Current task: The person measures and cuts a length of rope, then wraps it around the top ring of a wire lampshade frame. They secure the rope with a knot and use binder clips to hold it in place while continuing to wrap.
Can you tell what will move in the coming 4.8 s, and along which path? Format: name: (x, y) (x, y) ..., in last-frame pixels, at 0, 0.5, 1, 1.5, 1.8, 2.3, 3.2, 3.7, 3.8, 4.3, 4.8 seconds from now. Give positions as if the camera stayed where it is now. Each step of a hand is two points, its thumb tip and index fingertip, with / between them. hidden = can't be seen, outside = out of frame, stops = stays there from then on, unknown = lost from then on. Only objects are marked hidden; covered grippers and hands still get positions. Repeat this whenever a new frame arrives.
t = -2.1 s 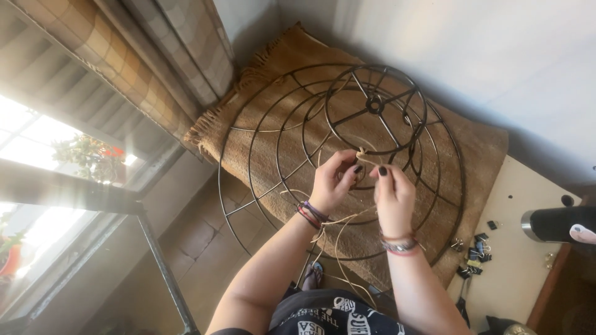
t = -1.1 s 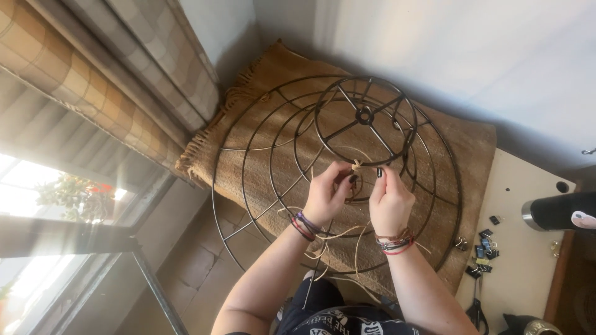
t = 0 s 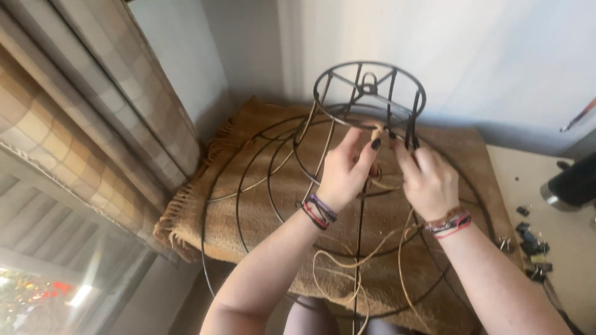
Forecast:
tan rope: (376, 163) (375, 167) (379, 166) (369, 176) (363, 182) (372, 174) (365, 172) (382, 155) (383, 155) (381, 155) (377, 145)
left hand: (374, 143)/(375, 124) (373, 145)/(373, 144) (358, 143)/(353, 148) (418, 241)/(413, 249) (381, 257)/(385, 237) (369, 148)/(383, 125) (406, 229)/(415, 208) (375, 158)/(367, 139) (378, 158)/(370, 147) (376, 151)/(373, 161) (376, 153)/(372, 148)
right hand: (409, 155)/(395, 139) (396, 149)/(392, 146) (410, 179)/(402, 164) (393, 160)/(369, 158) (390, 153)/(374, 159) (394, 137)/(403, 134) (398, 169)/(369, 162) (402, 172)/(388, 163) (400, 172)/(388, 161) (392, 171)/(389, 163) (402, 141)/(416, 134)

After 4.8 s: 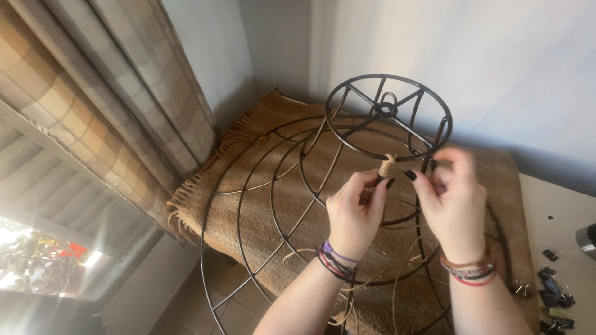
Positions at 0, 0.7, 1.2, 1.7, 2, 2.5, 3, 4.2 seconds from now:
tan rope: (386, 173) (377, 171) (379, 196) (385, 200) (377, 205) (376, 207) (377, 212) (382, 212)
black binder clip: (521, 288) (521, 288) (521, 288) (521, 288) (521, 288) (521, 288) (521, 288) (519, 252)
left hand: (383, 181)/(380, 175) (375, 184)/(358, 174) (434, 268)/(435, 244) (366, 190)/(361, 163) (370, 176)/(383, 159) (367, 179)/(378, 156) (380, 180)/(364, 175) (377, 177)/(357, 190)
right hand: (416, 171)/(433, 166) (411, 189)/(427, 162) (411, 216)/(407, 204) (420, 178)/(418, 183) (403, 165)/(411, 178) (399, 165)/(404, 174) (431, 203)/(430, 199) (527, 262)/(527, 256)

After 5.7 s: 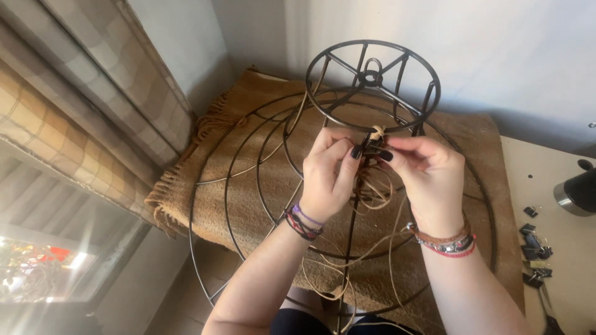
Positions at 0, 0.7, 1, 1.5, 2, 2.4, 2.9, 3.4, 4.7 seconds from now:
tan rope: (374, 191) (368, 182) (369, 182) (367, 195) (366, 184) (365, 198) (367, 209) (368, 217) (388, 188)
left hand: (352, 146)/(353, 166) (336, 195)/(342, 190) (325, 215)/(335, 208) (388, 326)/(392, 275) (423, 334)/(429, 306) (341, 269)/(343, 267) (266, 247)/(270, 256) (363, 294)/(353, 277) (334, 173)/(355, 135)
right hand: (383, 151)/(387, 141) (388, 240)/(391, 231) (426, 250)/(420, 246) (436, 257)/(425, 217) (418, 227)/(416, 209) (391, 297)/(418, 254) (450, 251)/(438, 244) (398, 300)/(386, 267) (448, 188)/(460, 214)

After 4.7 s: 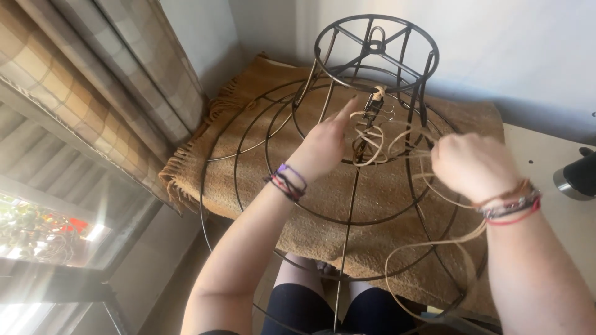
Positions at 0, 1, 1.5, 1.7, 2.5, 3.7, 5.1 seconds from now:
tan rope: (386, 154) (375, 144) (376, 144) (373, 145) (371, 148) (367, 145) (366, 147)
left hand: (337, 138)/(358, 103) (362, 120)/(381, 106) (368, 121)/(381, 108) (369, 131)/(380, 104) (370, 128)/(375, 126) (254, 180)/(257, 147) (320, 169)/(322, 139)
right hand: (442, 151)/(452, 175) (427, 127)/(453, 164) (418, 127)/(442, 159) (411, 141)/(419, 152) (403, 136)/(416, 144) (413, 116)/(428, 148) (408, 180)/(405, 174)

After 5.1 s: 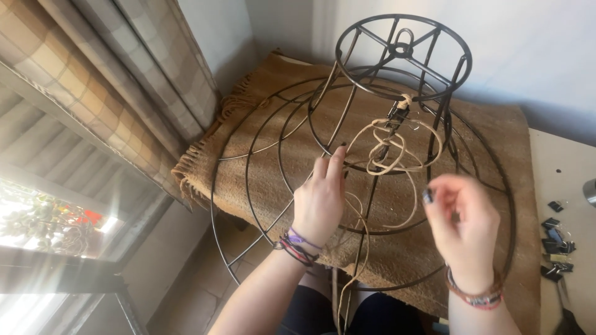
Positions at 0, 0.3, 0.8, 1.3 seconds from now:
tan rope: (386, 156) (389, 160) (392, 164) (398, 162)
left hand: (336, 177)/(340, 146) (303, 192)/(329, 159) (277, 253)/(285, 223) (394, 184)/(401, 178)
right hand: (432, 194)/(429, 188) (440, 144)/(424, 125) (422, 198)/(428, 182) (444, 165)/(432, 157)

